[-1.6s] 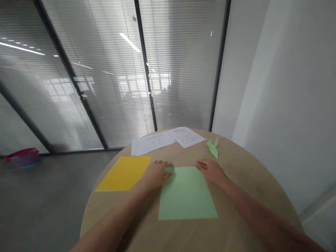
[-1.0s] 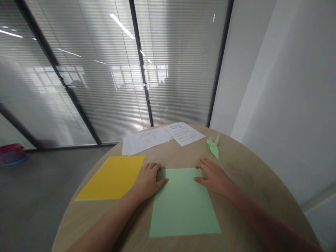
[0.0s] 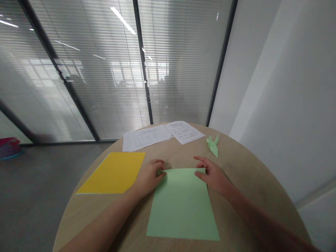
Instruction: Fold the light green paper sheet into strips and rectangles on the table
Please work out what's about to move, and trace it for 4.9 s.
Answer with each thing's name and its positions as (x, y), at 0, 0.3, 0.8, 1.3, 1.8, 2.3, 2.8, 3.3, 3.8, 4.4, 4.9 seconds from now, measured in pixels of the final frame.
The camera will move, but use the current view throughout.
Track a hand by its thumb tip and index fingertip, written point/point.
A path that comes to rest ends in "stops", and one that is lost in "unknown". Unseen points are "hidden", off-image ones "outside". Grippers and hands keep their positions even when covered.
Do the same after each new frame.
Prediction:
light green paper sheet: (183, 202) (182, 190) (194, 196) (200, 206) (182, 174) (182, 186) (180, 203) (186, 208) (188, 211) (205, 215) (190, 185)
left hand: (162, 174)/(165, 173) (158, 174)/(162, 175) (170, 195)/(177, 196) (179, 198)/(179, 186) (159, 157)/(171, 158) (175, 172)/(180, 178) (176, 172)/(176, 169) (172, 169)/(172, 159) (173, 175)/(175, 171) (178, 185)/(176, 178) (172, 181)/(168, 177)
right hand: (197, 173)/(193, 159) (201, 172)/(201, 177) (201, 184)/(194, 171) (205, 198)/(193, 177) (191, 175)/(188, 165) (184, 185)/(186, 168) (185, 185)/(184, 164) (184, 183)/(181, 168) (180, 185)/(181, 174) (187, 193)/(185, 166) (190, 173)/(185, 155)

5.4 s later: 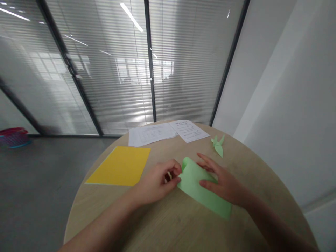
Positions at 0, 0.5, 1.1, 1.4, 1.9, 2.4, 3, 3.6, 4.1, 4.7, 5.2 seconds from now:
light green paper sheet: (204, 188) (205, 208) (202, 212) (204, 214) (202, 216) (202, 216) (203, 213) (202, 214) (199, 208) (199, 209) (197, 211)
left hand: (177, 179)/(178, 179) (185, 184)/(188, 174) (187, 190)/(189, 184) (187, 195)/(188, 188) (187, 192)/(187, 184) (188, 190)/(186, 186) (193, 187)/(185, 189) (187, 179)/(184, 193) (181, 173)/(180, 185) (182, 173)/(180, 187) (184, 174)/(181, 188)
right hand: (199, 180)/(198, 155) (193, 192)/(192, 175) (198, 202)/(189, 187) (198, 201)/(193, 185) (194, 198)/(191, 189) (194, 199)/(192, 189) (197, 192)/(199, 182) (199, 192)/(198, 187) (212, 172)/(214, 184) (214, 169)/(218, 178) (212, 174)/(210, 169)

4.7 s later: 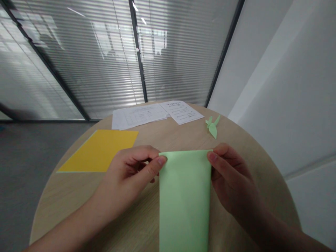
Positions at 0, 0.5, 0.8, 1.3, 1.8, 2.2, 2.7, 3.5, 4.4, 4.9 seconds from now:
light green paper sheet: (185, 202) (183, 202) (182, 205) (183, 206) (182, 206) (179, 201) (183, 201) (182, 199) (184, 198) (195, 208)
left hand: (165, 159)/(162, 176) (167, 161)/(164, 177) (171, 164)/(167, 178) (172, 164)/(166, 179) (170, 164)/(164, 180) (167, 160)/(162, 175) (168, 163)/(162, 177) (166, 161)/(163, 178) (170, 157)/(165, 169) (172, 170)/(163, 183)
right hand: (206, 153)/(209, 163) (203, 159)/(201, 153) (189, 169)/(188, 175) (189, 169)/(186, 175) (191, 170)/(188, 176) (196, 158)/(191, 173) (202, 164)/(200, 179) (205, 155)/(197, 154) (188, 158)/(183, 166) (187, 155)/(178, 171)

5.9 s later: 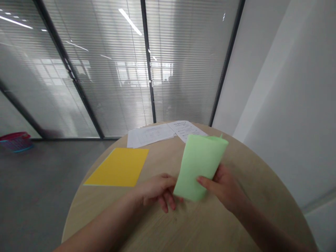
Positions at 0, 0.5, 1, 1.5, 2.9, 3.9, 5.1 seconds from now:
light green paper sheet: (200, 167) (185, 198) (194, 211) (193, 212) (191, 214) (186, 208) (192, 210)
left hand: (183, 180)/(183, 194) (177, 167)/(172, 179) (185, 182)/(183, 184) (185, 182)/(182, 185) (184, 179)/(181, 186) (174, 168)/(170, 176) (178, 169)/(176, 179)
right hand: (196, 179)/(195, 166) (185, 193)/(184, 177) (195, 185)/(200, 188) (195, 186)/(200, 196) (193, 184)/(199, 196) (203, 168)/(201, 182) (197, 179)/(195, 184)

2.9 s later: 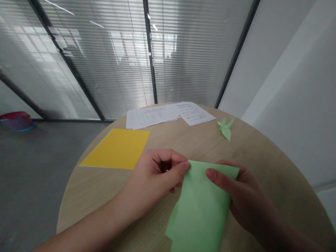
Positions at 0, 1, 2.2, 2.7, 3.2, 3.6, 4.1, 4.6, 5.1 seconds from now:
light green paper sheet: (202, 207) (195, 199) (202, 201) (200, 194) (195, 172) (200, 163) (196, 149) (192, 172) (177, 212)
left hand: (194, 166)/(190, 174) (180, 152)/(175, 161) (186, 154)/(182, 164) (190, 160)/(183, 174) (177, 142)/(172, 153) (186, 153)/(180, 164) (176, 160)/(172, 166) (180, 164)/(181, 170) (191, 174)/(190, 188)
right hand: (203, 172)/(209, 184) (217, 153)/(213, 168) (208, 165)/(203, 170) (206, 162)/(199, 160) (194, 171)/(190, 154) (196, 163)/(196, 151) (213, 157)/(245, 117) (215, 158)/(215, 163) (198, 179)/(201, 189)

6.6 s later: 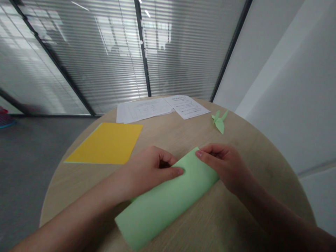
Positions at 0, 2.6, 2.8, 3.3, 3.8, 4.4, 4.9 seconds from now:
light green paper sheet: (168, 197) (207, 149) (207, 148) (206, 149) (200, 147) (181, 155) (179, 158)
left hand: (183, 170)/(175, 182) (159, 134)/(157, 142) (157, 134)/(156, 143) (157, 133)/(156, 142) (155, 129)/(154, 140) (155, 144)/(153, 149) (154, 149)/(151, 152)

